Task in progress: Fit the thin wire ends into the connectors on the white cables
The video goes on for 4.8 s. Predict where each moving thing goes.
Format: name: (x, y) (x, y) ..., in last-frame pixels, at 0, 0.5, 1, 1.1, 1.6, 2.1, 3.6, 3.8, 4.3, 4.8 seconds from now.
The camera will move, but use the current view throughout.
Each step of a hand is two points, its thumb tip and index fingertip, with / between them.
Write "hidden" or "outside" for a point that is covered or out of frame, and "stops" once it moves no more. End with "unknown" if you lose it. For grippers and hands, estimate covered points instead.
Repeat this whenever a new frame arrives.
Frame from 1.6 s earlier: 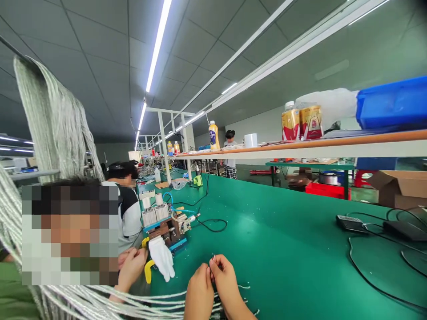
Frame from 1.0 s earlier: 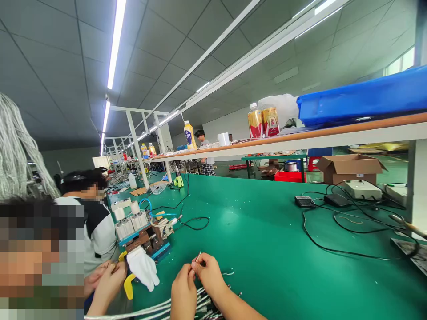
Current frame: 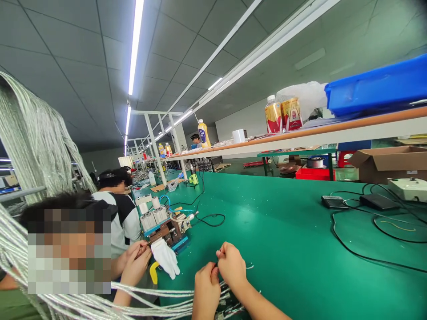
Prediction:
white braided cable with thin wire ends: (216, 265) (214, 261) (216, 261) (218, 263) (215, 261) (211, 260) (189, 260) (188, 262) (202, 264) hidden
left hand: (162, 237)/(161, 244) (216, 264)/(221, 271) (215, 266)/(219, 274) (215, 266)/(219, 275) (213, 265)/(216, 274) (212, 263)/(214, 270) unknown
right hand: (221, 252)/(222, 256) (220, 245)/(225, 250) (218, 247)/(223, 251) (219, 247)/(224, 252) (225, 235)/(226, 242) (215, 251)/(219, 253) (205, 275)/(196, 270) (207, 289)/(198, 278) (202, 287)/(195, 273) (208, 291)/(203, 276)

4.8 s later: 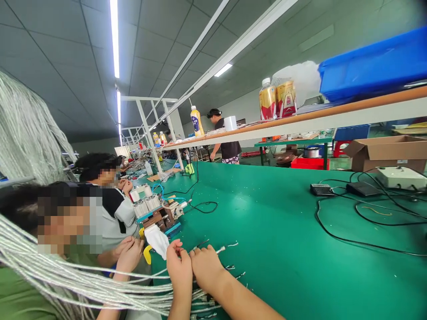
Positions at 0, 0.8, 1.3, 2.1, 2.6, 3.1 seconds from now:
white braided cable with thin wire ends: hidden (215, 252) (204, 249) (200, 243) stops
left hand: (182, 249)/(180, 241) (213, 255)/(216, 250) (207, 248)/(212, 255) (204, 245)/(207, 254) (204, 244)/(201, 252) (201, 244)/(204, 250)
right hand: (196, 271)/(192, 258) (228, 246)/(218, 250) (207, 251)/(204, 248) (209, 237)/(199, 232) (206, 239)/(201, 238) (203, 240)/(199, 238)

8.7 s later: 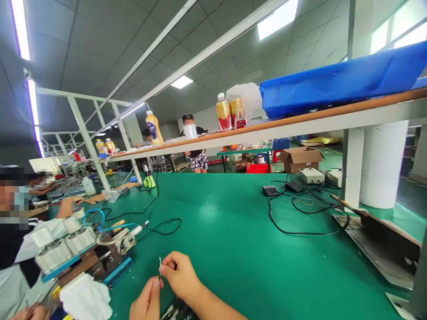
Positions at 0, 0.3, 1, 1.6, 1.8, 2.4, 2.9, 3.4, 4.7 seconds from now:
white braided cable with thin wire ends: (160, 274) (158, 276) (160, 279) (154, 280) (152, 281) (150, 278) (146, 278) (147, 279) (151, 282)
left hand: (161, 277)/(163, 284) (158, 279)/(162, 293) (159, 281)/(166, 286) (157, 282)/(154, 297) (152, 281)/(152, 298) (150, 283)/(148, 302) (146, 282)/(146, 300) (150, 283)/(146, 302) (154, 283)/(150, 302)
right hand: (160, 267)/(164, 269) (159, 267)/(166, 273) (192, 230)/(195, 233) (171, 260)/(170, 252) (168, 259)/(168, 251) (162, 266)/(152, 259) (162, 268)/(153, 263) (162, 270)/(150, 264) (159, 276)/(150, 277)

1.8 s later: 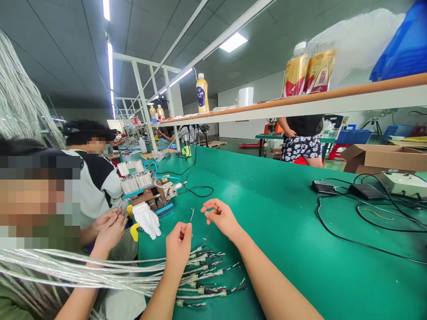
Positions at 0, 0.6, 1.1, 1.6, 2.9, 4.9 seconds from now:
right hand: (205, 211)/(204, 205) (199, 215)/(191, 207) (199, 216)/(192, 210) (199, 217)/(190, 209) (196, 221)/(190, 219) unknown

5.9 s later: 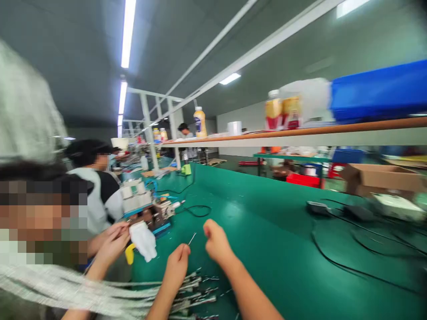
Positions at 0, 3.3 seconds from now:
white braided cable with thin wire ends: (189, 244) (189, 256)
left hand: (196, 242)/(194, 248) (188, 254)/(186, 268)
right hand: (204, 229)/(206, 234) (195, 258)/(192, 262)

